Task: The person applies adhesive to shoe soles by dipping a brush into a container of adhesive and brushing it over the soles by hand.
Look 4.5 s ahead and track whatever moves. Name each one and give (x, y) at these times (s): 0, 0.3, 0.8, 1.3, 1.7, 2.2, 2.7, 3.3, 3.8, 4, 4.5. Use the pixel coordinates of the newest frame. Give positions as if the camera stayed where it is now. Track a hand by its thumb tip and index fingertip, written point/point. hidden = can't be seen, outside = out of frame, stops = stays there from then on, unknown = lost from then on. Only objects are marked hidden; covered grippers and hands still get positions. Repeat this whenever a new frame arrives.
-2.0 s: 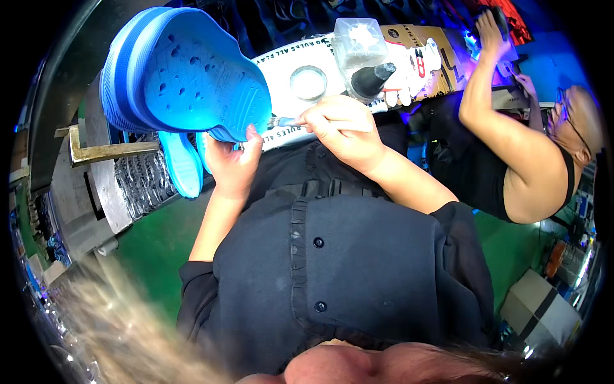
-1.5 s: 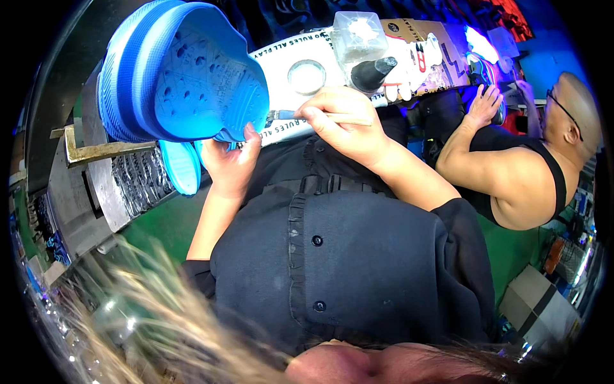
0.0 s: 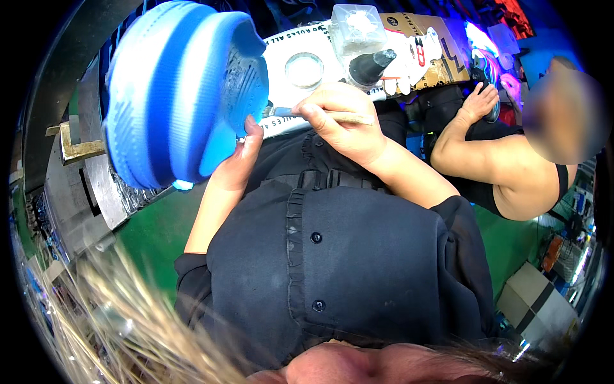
small wooden-handled brush: (317, 114) (338, 112) (357, 108) (393, 109) (400, 108) (363, 93) (362, 98) (342, 107) (339, 111) (339, 107) (345, 111)
blue shoe sole: (187, 94) (192, 95) (181, 88) outside hidden hidden hidden hidden hidden hidden hidden
blue shoe sole: (183, 184) (183, 184) (183, 184) (183, 184) (183, 184) (183, 184) (163, 130) (204, 50) (210, 47) (208, 43) (215, 45)
left hand: (250, 118)/(238, 106) (255, 120)/(241, 102) (245, 116)/(227, 100) (363, 34)/outside outside (172, 169)/(160, 162) (181, 152)/(186, 142) (249, 112)/(235, 99) (253, 114)/(241, 100) (253, 113)/(241, 100) (258, 114)/(246, 103)
right hand: (307, 108)/(308, 112) (325, 101)/(321, 107) (349, 97)/(340, 106) (396, 96)/(380, 104) (406, 95)/(386, 102) (357, 81)/(342, 91) (368, 81)/(353, 93) (331, 99)/(327, 104) (329, 109)/(330, 108) (331, 104)/(330, 104) (333, 108)/(336, 108)

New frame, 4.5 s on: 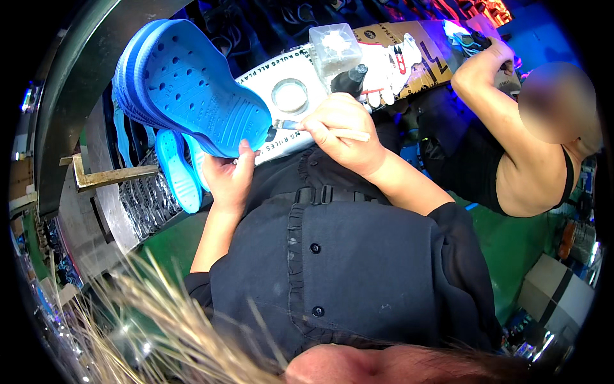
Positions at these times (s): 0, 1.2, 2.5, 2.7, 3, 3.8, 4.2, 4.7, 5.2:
small wooden-handled brush: (319, 130) (313, 134) (375, 122) (377, 118) (359, 116) (308, 95) (308, 95) (332, 87) (307, 129)
blue shoe sole: (192, 91) (179, 92) hidden hidden hidden hidden hidden hidden hidden
blue shoe sole: (197, 163) (197, 163) (197, 163) (197, 163) (197, 163) (199, 140) (195, 139) (173, 119) (157, 96)
right hand: (308, 128)/(312, 128) (305, 128)/(306, 133) (375, 109)/(363, 118) (375, 106)/(362, 114) (354, 104)/(345, 114) (296, 97)/(299, 95) (297, 97)/(301, 97) (325, 78)/(318, 86) (297, 125)/(292, 126)

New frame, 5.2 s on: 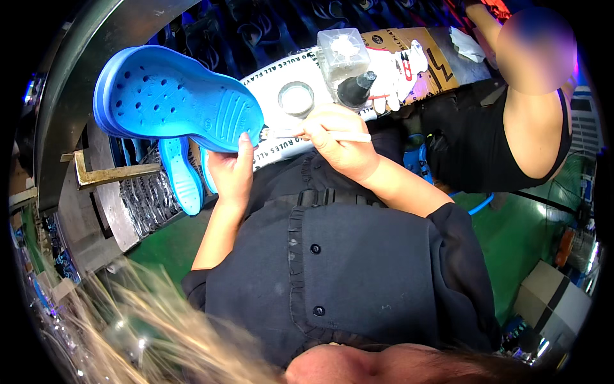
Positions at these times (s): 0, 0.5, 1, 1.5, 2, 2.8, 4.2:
small wooden-handled brush: (317, 134) (316, 136) (309, 140) (323, 138) (314, 138) (352, 120) (359, 116)
blue shoe sole: (179, 99) (178, 110) (181, 105) (174, 112) (180, 107) (167, 83) hidden
left hand: (243, 133)/(232, 125) (249, 139)/(242, 131) (252, 140)/(247, 131) (249, 139)/(236, 128) (252, 141)/(243, 131) (234, 139)/(212, 118) (184, 190)/(174, 187)
right hand: (307, 130)/(302, 131) (308, 125)/(305, 131) (298, 140)/(303, 137) (306, 135)/(310, 138) (300, 134)/(302, 137) (340, 109)/(335, 117) (353, 106)/(343, 117)

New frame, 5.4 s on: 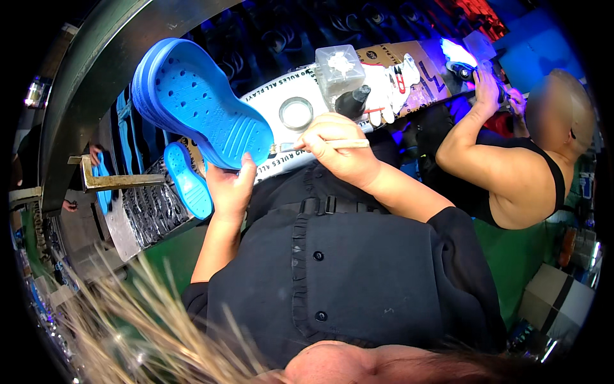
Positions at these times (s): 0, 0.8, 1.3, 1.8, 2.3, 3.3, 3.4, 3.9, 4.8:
small wooden-handled brush: (319, 145) (320, 150) (321, 152) (329, 140) (326, 143) (370, 132) (374, 131) (353, 122) (316, 113)
blue shoe sole: (216, 184) (216, 184) (216, 184) (216, 184) (216, 184) (216, 184) (216, 184) (215, 157) (194, 141)
left hand: (248, 154)/(233, 139) (251, 159)/(241, 144) (255, 156)/(248, 146) (255, 151)/(248, 142) (254, 149)/(240, 133) outside outside (219, 196)/(200, 188) (226, 176)/(217, 165)
right hand: (306, 137)/(303, 143) (306, 150)/(308, 150) (308, 148)/(310, 149) (316, 138)/(314, 143) (315, 137)/(314, 141) (366, 122)/(356, 130) (369, 121)/(358, 129) (347, 113)/(338, 124) (307, 112)/(307, 111)

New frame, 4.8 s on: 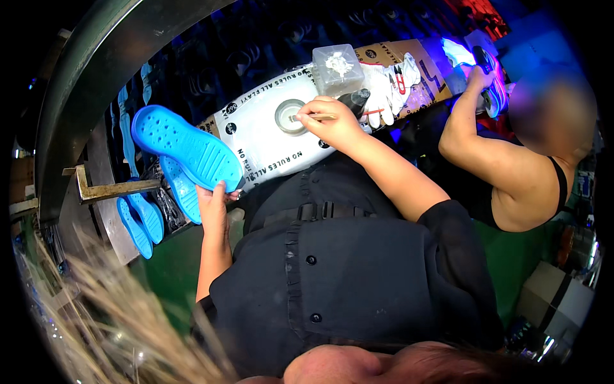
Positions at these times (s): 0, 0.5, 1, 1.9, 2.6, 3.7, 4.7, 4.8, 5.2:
small wooden-handled brush: (313, 117) (315, 110) (337, 117) (324, 147) (324, 157) (325, 153) (374, 137) (375, 139) (372, 135)
blue shoe sole: (188, 149) (183, 159) (182, 123) (191, 120) (188, 126) (190, 118) (273, 39) outside hidden
left hand: (222, 182)/(213, 171) (220, 177)/(211, 169) (236, 151)/(224, 142) (250, 156)/(232, 142) (251, 157)/(232, 145) (253, 156)/(234, 142) (260, 102)/(253, 50) outside (257, 9)/(265, 4)
right hand: (303, 117)/(304, 116) (302, 109)/(303, 112) (334, 106)/(321, 114) (309, 143)/(312, 144) (305, 155)/(308, 156) (311, 150)/(311, 151) (373, 124)/(361, 134) stops

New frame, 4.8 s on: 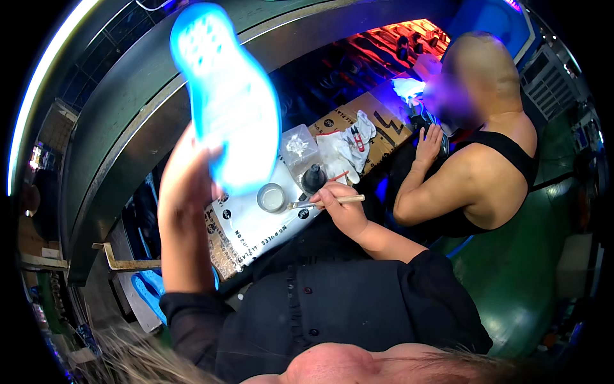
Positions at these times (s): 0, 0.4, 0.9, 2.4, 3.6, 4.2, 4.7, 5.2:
small wooden-handled brush: (326, 202) (327, 198) (304, 201) (283, 226) (290, 221) (291, 223) (318, 203) (330, 201)
blue shoe sole: (228, 101) outside hidden hidden hidden hidden hidden hidden
blue shoe sole: hidden hidden (196, 264) (195, 205) (190, 205) (193, 208) (203, 178) outside
left hand: (210, 135)/(219, 108) (209, 132)/(218, 119) (207, 288)/(195, 284) (239, 237)/(232, 229) (238, 234)/(230, 227) (239, 237)/(231, 230) (215, 233)/(212, 195) (220, 109)/(235, 91)
right hand: (319, 192)/(315, 201) (322, 188)/(316, 198) (296, 195)/(292, 205) (272, 224)/(275, 225) (276, 219)/(279, 221) (279, 223)/(281, 222) (308, 198)/(307, 204) (322, 194)/(319, 200)

